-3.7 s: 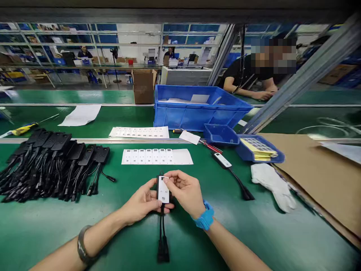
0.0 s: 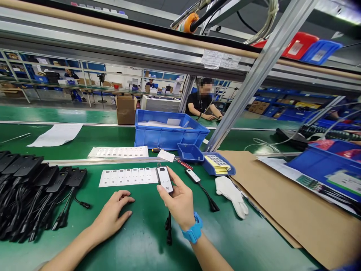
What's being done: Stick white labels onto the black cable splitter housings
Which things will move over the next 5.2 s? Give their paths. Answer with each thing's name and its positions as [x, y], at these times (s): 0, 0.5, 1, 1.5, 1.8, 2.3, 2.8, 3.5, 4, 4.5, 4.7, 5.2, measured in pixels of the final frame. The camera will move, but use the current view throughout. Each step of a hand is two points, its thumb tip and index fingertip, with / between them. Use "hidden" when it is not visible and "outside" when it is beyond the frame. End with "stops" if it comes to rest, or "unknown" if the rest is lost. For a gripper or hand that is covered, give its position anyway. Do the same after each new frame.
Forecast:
black cable splitter with white label: [165, 180] [139, 194] [138, 201] [140, 202] [141, 204] [141, 205] [141, 205] [133, 211] [183, 182] [190, 180] stops
white label sheet: [134, 177] [134, 177] [134, 177] [134, 177] [134, 177] [134, 177] [134, 177] [134, 177] [139, 178] [142, 184] [140, 190] [153, 186]
left hand: [129, 209]/[135, 201] [139, 215]/[133, 184] [139, 216]/[134, 186] [140, 219]/[136, 188] [141, 220]/[136, 188] [141, 221]/[136, 189] [144, 226]/[137, 193] [135, 208]/[139, 211] [113, 187]/[108, 168] [121, 193]/[118, 179] [121, 195]/[125, 186] [120, 198]/[125, 188]
right hand: [159, 185]/[165, 167] [139, 202]/[142, 182] [143, 205]/[144, 187] [144, 204]/[145, 189] [144, 206]/[145, 191] [144, 205]/[144, 191] [139, 205]/[142, 195] [135, 210]/[134, 196] [173, 184]/[176, 175] [138, 201]/[131, 205] [144, 195]/[138, 191] [145, 201]/[147, 189]

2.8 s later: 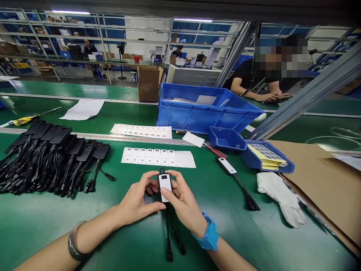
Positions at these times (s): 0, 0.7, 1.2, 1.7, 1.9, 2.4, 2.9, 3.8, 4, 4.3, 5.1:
black cable splitter with white label: [165, 187] [154, 190] [211, 168] [222, 168] stops
white label sheet: [159, 157] [159, 157] [160, 158] [168, 166] [167, 174] [187, 172] [190, 174] [181, 176] [191, 174] [190, 173] [180, 164]
left hand: [166, 207]/[159, 174] [157, 189]/[160, 191] [132, 163]/[128, 145] [143, 171]/[139, 156] [143, 174]/[146, 164] [142, 177]/[147, 167] [146, 185]/[145, 166] [144, 179]/[144, 170] [141, 175]/[141, 165] [139, 175]/[136, 161] [131, 161]/[128, 153]
right hand: [163, 187]/[164, 176] [157, 191]/[155, 176] [199, 169]/[202, 160] [161, 183]/[152, 184] [168, 177]/[159, 172] [169, 184]/[170, 171] [169, 187]/[168, 181] [173, 185]/[169, 183] [180, 181]/[173, 176] [181, 180]/[175, 171] [165, 181]/[161, 189]

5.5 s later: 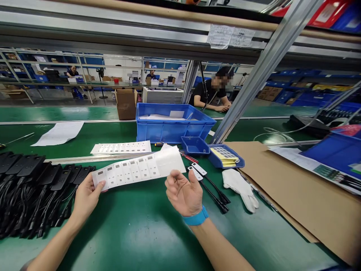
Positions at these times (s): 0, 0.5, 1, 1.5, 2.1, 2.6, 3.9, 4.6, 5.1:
black cable splitter: hidden hidden hidden [72, 178] [105, 188] [136, 197] [147, 208] [146, 208] [140, 202]
white label sheet: [138, 169] [138, 183] [133, 174] [138, 171] stops
small white label: hidden [160, 184] [170, 166] [163, 174] [152, 188] [150, 192] [147, 208] [146, 208] [140, 202]
left hand: [107, 180]/[104, 175] [109, 183]/[108, 179] [108, 181]/[101, 169] [86, 183]/[87, 173] unknown
right hand: [190, 168]/[172, 177] [159, 180]/[157, 176] [176, 165]/[177, 167] [171, 169]/[170, 173] [157, 179]/[157, 185] [155, 180]/[156, 185] [144, 195]/[149, 198] [144, 196]/[150, 185] [136, 212]/[138, 183]

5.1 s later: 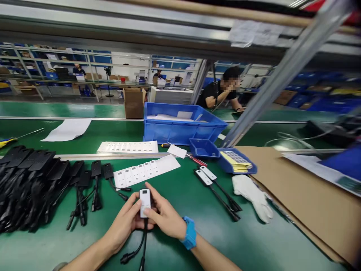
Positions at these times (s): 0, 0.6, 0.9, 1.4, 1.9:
black cable splitter with white label: [204, 177] [204, 177] [203, 173] [182, 163] [140, 200]
black cable splitter: [145, 203] [164, 182] [188, 169] stops
small white label: [145, 203] [164, 182] [188, 169] stops
left hand: [142, 200]/[146, 195] [144, 196]/[144, 188] [145, 197]/[146, 192] [149, 204]/[150, 195] [143, 206]/[143, 190]
right hand: [143, 213]/[144, 184] [165, 190]/[164, 170] [207, 179]/[205, 172] [189, 174]/[189, 164] [142, 213]/[141, 212]

